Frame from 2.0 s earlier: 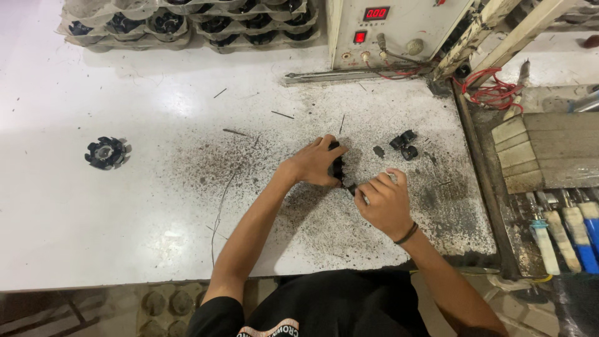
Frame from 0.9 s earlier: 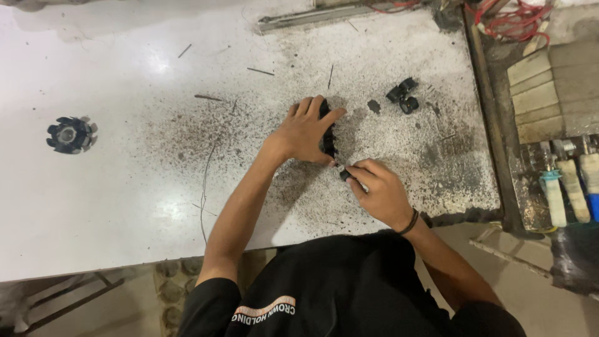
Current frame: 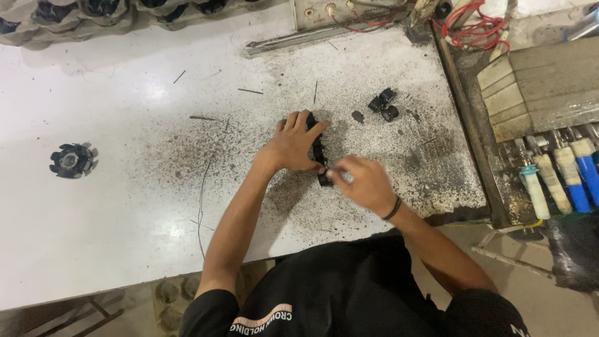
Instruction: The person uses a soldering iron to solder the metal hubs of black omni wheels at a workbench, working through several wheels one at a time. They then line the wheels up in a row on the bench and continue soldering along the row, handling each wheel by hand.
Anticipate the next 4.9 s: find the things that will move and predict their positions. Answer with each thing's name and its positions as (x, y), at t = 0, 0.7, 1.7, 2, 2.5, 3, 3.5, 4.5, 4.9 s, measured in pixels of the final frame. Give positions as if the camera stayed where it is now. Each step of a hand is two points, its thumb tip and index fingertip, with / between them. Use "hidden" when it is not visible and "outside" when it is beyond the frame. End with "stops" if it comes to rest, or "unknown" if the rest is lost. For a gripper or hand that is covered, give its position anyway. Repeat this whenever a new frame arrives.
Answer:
small black coil bobbin: (389, 113) (370, 149) hidden hidden hidden hidden hidden (326, 191) (326, 191)
small black coil bobbin: (376, 104) (376, 104) (359, 116) (358, 137) (327, 202) stops
small black coil bobbin: (387, 95) (387, 95) (387, 95) (387, 95) (387, 95) (381, 108) (332, 108) (315, 96) (307, 104)
left hand: (321, 176)/(328, 122) (320, 189)/(320, 179) (323, 194)/(326, 187) (323, 194)/(327, 189) (325, 194)/(326, 187) (326, 210)/(328, 202) (325, 207)/(324, 194) (303, 167)/(301, 161) (293, 161)/(290, 156)
right hand: (331, 174)/(338, 170) (363, 158)/(365, 143) (370, 120)/(364, 111) (365, 146)/(363, 134) (330, 206)/(338, 203) (378, 116)/(378, 98) (340, 115)/(336, 101) (319, 99)/(312, 89) (308, 102)/(302, 98)

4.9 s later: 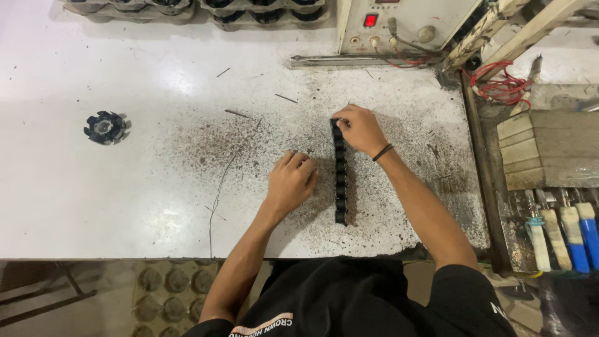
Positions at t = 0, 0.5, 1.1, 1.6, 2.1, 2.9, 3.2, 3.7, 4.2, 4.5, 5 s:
white soldering iron with teal collar: (536, 232) (536, 232) (537, 244) (414, 224) (416, 223) (413, 282) (404, 274) (419, 256) (410, 259) (389, 259) (415, 250)
long thin solder wire: (217, 197) (213, 205) hidden hidden hidden (270, 265) (273, 266) (269, 247) (278, 252) (281, 252) (283, 241)
left hand: (314, 172)/(311, 167) (242, 148)/(241, 143) (240, 147)/(242, 148) (407, 237)/(416, 236) (405, 237)/(415, 233) (334, 243)/(341, 228) (341, 245)/(345, 234) (326, 222)/(326, 211) (336, 230)/(341, 217) (348, 229)/(348, 221) (336, 216)/(341, 196)
right hand: (337, 121)/(332, 116) (428, 190)/(428, 186) (526, 246)/(542, 247) (407, 235)/(420, 221) (429, 244)/(424, 207) (410, 284)/(416, 269) (398, 276)/(409, 262) (419, 259)/(424, 246) (407, 260)/(416, 251) (387, 263)/(396, 248) (415, 255)/(420, 242)

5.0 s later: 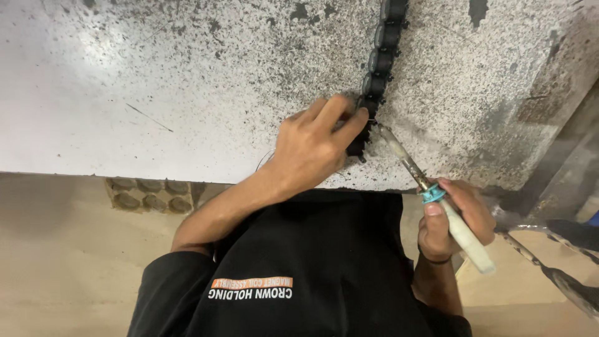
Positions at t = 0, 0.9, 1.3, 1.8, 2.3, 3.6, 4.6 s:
white soldering iron with teal collar: (439, 201) (460, 182) (449, 177) (436, 181) (459, 164) (474, 139) (494, 109)
long thin solder wire: (262, 161) hidden hidden hidden hidden (253, 174) (267, 157)
left hand: (347, 138)/(364, 111) (345, 124)/(354, 119) (349, 107)/(366, 96) (361, 107)/(369, 97) (361, 73)/(377, 60) (367, 54)/(384, 40) outside
right hand: (436, 203)/(447, 184) (464, 190)/(483, 172) (447, 180)/(457, 156) (424, 177)/(437, 163) (458, 167)/(486, 153) (474, 141)/(491, 120) (493, 114)/(518, 95)

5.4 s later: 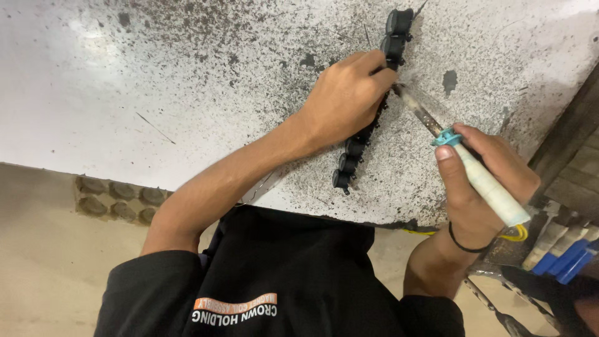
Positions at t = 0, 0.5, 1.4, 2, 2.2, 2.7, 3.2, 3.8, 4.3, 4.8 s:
white soldering iron with teal collar: (455, 146) (475, 128) (504, 123) (485, 102) (484, 95) (483, 88) (536, 158) (528, 259) stops
soldering iron with blue and cream handle: (550, 245) (550, 245) (550, 245) (550, 245) (550, 245) (550, 245) (550, 245) (550, 245) (550, 245) (558, 230)
long thin solder wire: (257, 187) (261, 182) (265, 175) (270, 159) (272, 155) (276, 144) (272, 152) (289, 207) (301, 247) (301, 248)
left hand: (380, 84)/(386, 77) (384, 49)/(406, 34) (390, 57)/(411, 48) (381, 33)/(398, 23) (380, 43)/(396, 29) (379, 34)/(398, 20) (417, 3)/(421, 4) (355, 230)/(349, 235) (376, 228)/(369, 234) (376, 243)/(371, 245)
right hand: (445, 150)/(461, 132) (474, 132)/(482, 117) (500, 119)/(504, 96) (480, 99)/(490, 78) (477, 97)/(484, 76) (466, 86)/(476, 67) (514, 142)/(531, 117) (514, 257)/(509, 235) (525, 230)/(531, 227) (537, 226)/(560, 224)

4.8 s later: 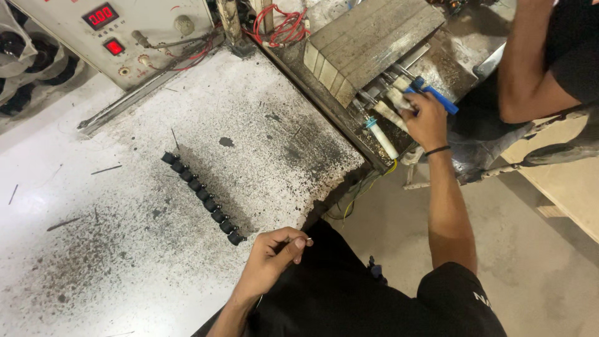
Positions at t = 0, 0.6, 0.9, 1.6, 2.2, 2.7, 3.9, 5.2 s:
soldering iron with blue and cream handle: (401, 101) (306, 183) (263, 181) (327, 187) (318, 227) (313, 232) stops
long thin solder wire: (259, 301) hidden hidden hidden (245, 237) hidden hidden hidden
left hand: (301, 240)/(309, 245) (322, 205)/(324, 200) (281, 190)/(286, 186) (214, 245)/(210, 230) (243, 246)/(238, 236) (248, 245)/(243, 238) (247, 251)/(241, 238) (246, 254)/(243, 238)
right hand: (402, 111)/(406, 96) (322, 196)/(319, 178) (289, 247)/(286, 216) (342, 188)/(324, 178) (320, 230)/(312, 219) (311, 235)/(307, 224) (312, 230)/(312, 219) (310, 235)/(308, 222)

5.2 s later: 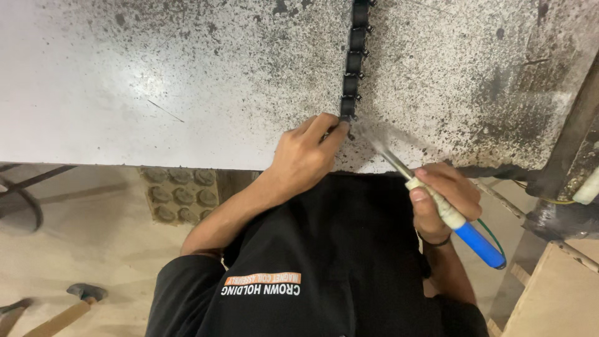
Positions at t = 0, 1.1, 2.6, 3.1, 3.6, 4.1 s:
soldering iron with blue and cream handle: (435, 202) (443, 182) (443, 181) (436, 170) (478, 168) (443, 153)
left hand: (331, 141)/(344, 125) (346, 123)/(351, 108) (342, 118)/(349, 106) (340, 109)/(347, 97) (327, 121)/(338, 111) (340, 94)/(349, 81)
right hand: (415, 191)/(422, 174) (429, 171)/(443, 157) (431, 166)/(440, 155) (421, 155)/(422, 142) (485, 170)/(471, 146) (440, 142)/(435, 128)

